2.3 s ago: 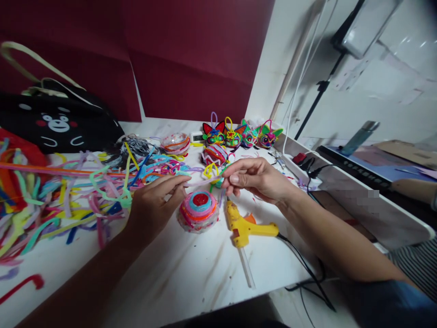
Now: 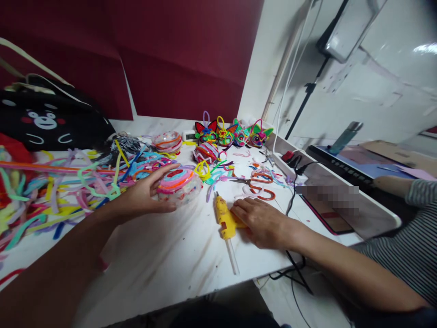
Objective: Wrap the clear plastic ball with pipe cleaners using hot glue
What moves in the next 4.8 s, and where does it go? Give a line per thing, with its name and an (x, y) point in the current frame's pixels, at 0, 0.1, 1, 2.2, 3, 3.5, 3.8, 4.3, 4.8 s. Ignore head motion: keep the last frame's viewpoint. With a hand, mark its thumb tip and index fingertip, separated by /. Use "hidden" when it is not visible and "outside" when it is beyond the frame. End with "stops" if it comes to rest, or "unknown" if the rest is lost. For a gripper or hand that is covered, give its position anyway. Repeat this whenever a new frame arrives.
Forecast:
clear plastic ball wrapped with colorful pipe cleaners: (180, 186) (178, 185) (187, 193) (190, 197) stops
left hand: (179, 205)/(179, 165) (182, 202)/(178, 165) (199, 205)/(189, 175) (192, 192)/(195, 177) (193, 193)/(194, 175) (194, 194)/(194, 177) stops
right hand: (247, 230)/(231, 216) (246, 230)/(233, 218) (227, 230)/(222, 221) (225, 235)/(224, 228) (230, 235)/(230, 232) (231, 236)/(230, 231) (230, 230)/(230, 229) (227, 237)/(228, 232) (227, 236)/(228, 232)

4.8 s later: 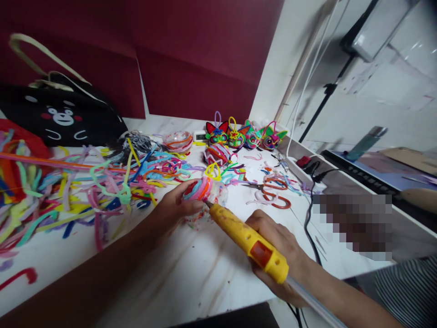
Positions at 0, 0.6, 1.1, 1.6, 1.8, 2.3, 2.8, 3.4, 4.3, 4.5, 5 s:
clear plastic ball wrapped with colorful pipe cleaners: (203, 200) (202, 201) (202, 202) (202, 202) (203, 203) (200, 203) (196, 201) (192, 196) (194, 199) (193, 198) (191, 195)
yellow hot glue gun: (249, 241) (249, 238) (247, 242) (247, 243) (247, 244) (245, 244) (261, 232) (230, 250) stops
left hand: (209, 201)/(207, 182) (206, 202)/(202, 182) (205, 204)/(202, 184) (208, 204)/(205, 185) (208, 205)/(206, 186) (203, 206)/(204, 186) (198, 201)/(199, 180) (201, 206)/(193, 178) (202, 209)/(197, 181) (205, 207)/(198, 181) (198, 196)/(192, 176)
right hand: (245, 250)/(246, 246) (245, 248)/(246, 245) (244, 252)/(246, 249) (246, 252)/(249, 250) (249, 249)/(250, 248) (247, 247)/(249, 247) (259, 240)/(257, 239) (243, 263)/(229, 241) (211, 234)/(201, 211) (210, 238)/(202, 209) (242, 182)/(240, 184)

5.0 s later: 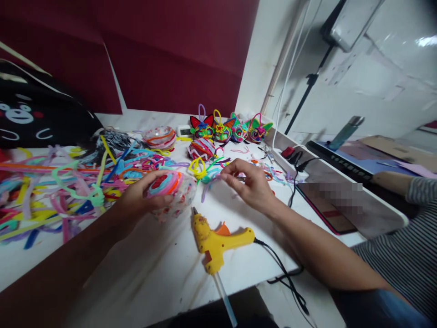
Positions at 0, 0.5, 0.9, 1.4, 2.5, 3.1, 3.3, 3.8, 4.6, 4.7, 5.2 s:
clear plastic ball wrapped with colorful pipe cleaners: (171, 193) (173, 195) (175, 197) (180, 200) (181, 206) (181, 206) (182, 208) (182, 213) (189, 214) stops
light purple pipe cleaner: (220, 176) (209, 183) (211, 184) (210, 204) (204, 207) (209, 198) (210, 198) (213, 200) (213, 195) (213, 193) (215, 191)
right hand: (222, 177)/(221, 179) (212, 190)/(205, 190) (214, 187)/(212, 189) (202, 208)/(205, 213) (195, 210)/(203, 216) (197, 204)/(205, 208) (198, 203)/(206, 208) (194, 213)/(207, 208) (198, 210)/(206, 192) (198, 211)/(207, 191) (198, 214)/(208, 190)

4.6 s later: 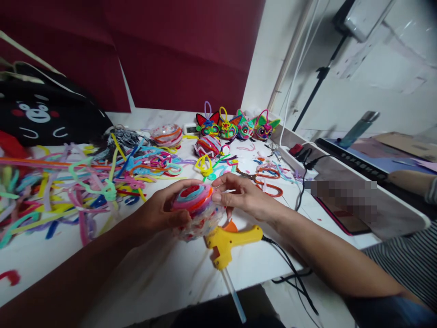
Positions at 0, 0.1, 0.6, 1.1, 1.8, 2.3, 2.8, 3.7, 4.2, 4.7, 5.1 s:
clear plastic ball wrapped with colorful pipe cleaners: (197, 209) (197, 210) (200, 209) (197, 205) (166, 179) (162, 176) (166, 177) (170, 182) stops
yellow hot glue gun: (223, 241) (223, 241) (223, 241) (223, 241) (223, 241) (218, 239) (229, 208) stops
light purple pipe cleaner: (221, 191) (221, 189) (223, 187) (222, 199) (193, 148) (189, 153) (197, 159) (206, 173) stops
left hand: (193, 216)/(203, 186) (194, 223)/(203, 186) (196, 225)/(197, 177) (208, 217)/(199, 186) (173, 176)/(163, 163) (167, 171)/(157, 162) (177, 178)/(161, 161) (186, 189)/(167, 165) stops
right hand: (207, 205)/(214, 188) (207, 206)/(215, 188) (207, 209)/(216, 187) (202, 214)/(213, 189) (227, 220)/(224, 211) (234, 247)/(216, 230) (223, 219)/(222, 213) (219, 217)/(233, 220) (220, 218)/(236, 221) (220, 216)/(236, 219) (222, 215)/(237, 219)

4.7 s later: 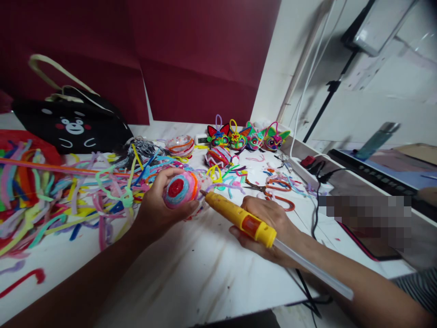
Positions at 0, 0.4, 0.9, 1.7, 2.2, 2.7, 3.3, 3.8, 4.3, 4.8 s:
clear plastic ball wrapped with colorful pipe cleaners: (184, 193) (184, 193) (185, 194) (188, 198) stops
yellow hot glue gun: (240, 218) (240, 219) (240, 222) (244, 215) (244, 219) (243, 222) (246, 211) (245, 221) (245, 224) (262, 200)
light purple pipe cleaner: (219, 185) (220, 185) (223, 188) (226, 193) (227, 194) (226, 194) (210, 199) (227, 195) (225, 195) (214, 191)
left hand: (197, 201)/(182, 176) (199, 200)/(183, 177) (198, 200)/(184, 177) (202, 203)/(190, 180) (202, 203)/(192, 181) (203, 203)/(191, 182) (202, 206)/(191, 183) (203, 205)/(190, 182) stops
right hand: (232, 228)/(248, 233) (233, 227)/(248, 232) (233, 231)/(249, 235) (236, 223)/(251, 229) (237, 228)/(251, 230) (235, 230)/(250, 233) (236, 223)/(252, 227) (235, 233)/(251, 235) (234, 234)/(251, 237) (246, 214)/(258, 219)

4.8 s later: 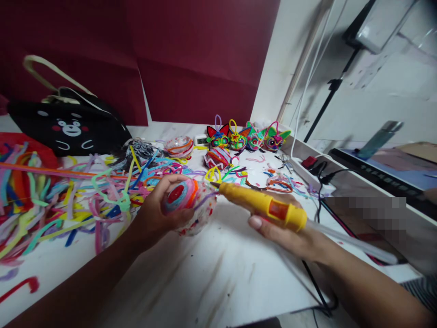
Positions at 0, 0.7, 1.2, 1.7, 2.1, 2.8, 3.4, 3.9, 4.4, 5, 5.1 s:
clear plastic ball wrapped with colorful pipe cleaners: (188, 202) (190, 208) (190, 210) (190, 210) (189, 209) (189, 208) (189, 210) (189, 212) (177, 193) (190, 205) (191, 207)
yellow hot glue gun: (264, 205) (260, 216) (259, 228) (259, 228) (256, 234) (258, 234) (260, 225) (258, 218) (240, 218) (226, 240) (226, 240)
light purple pipe cleaner: (213, 194) (228, 224) (237, 229) (241, 227) (238, 231) (242, 230) (246, 223) (242, 220) (217, 194) (240, 191) (242, 190)
left hand: (196, 208)/(186, 183) (194, 214)/(190, 185) (198, 216)/(191, 187) (198, 214)/(191, 186) (197, 212)/(189, 185) (197, 211)/(191, 185) (198, 216)/(190, 186) (198, 219)/(191, 188) (183, 197)/(173, 174) (200, 211)/(188, 185) (202, 214)/(191, 187)
right hand: (246, 220)/(259, 225) (244, 240)/(258, 237) (236, 245)/(250, 243) (234, 248)/(253, 246) (237, 246)/(251, 248) (241, 245)/(254, 247) (240, 235)/(259, 241) (239, 232)/(256, 237) (235, 227)/(240, 220) (233, 249)/(224, 200) (230, 240)/(224, 193)

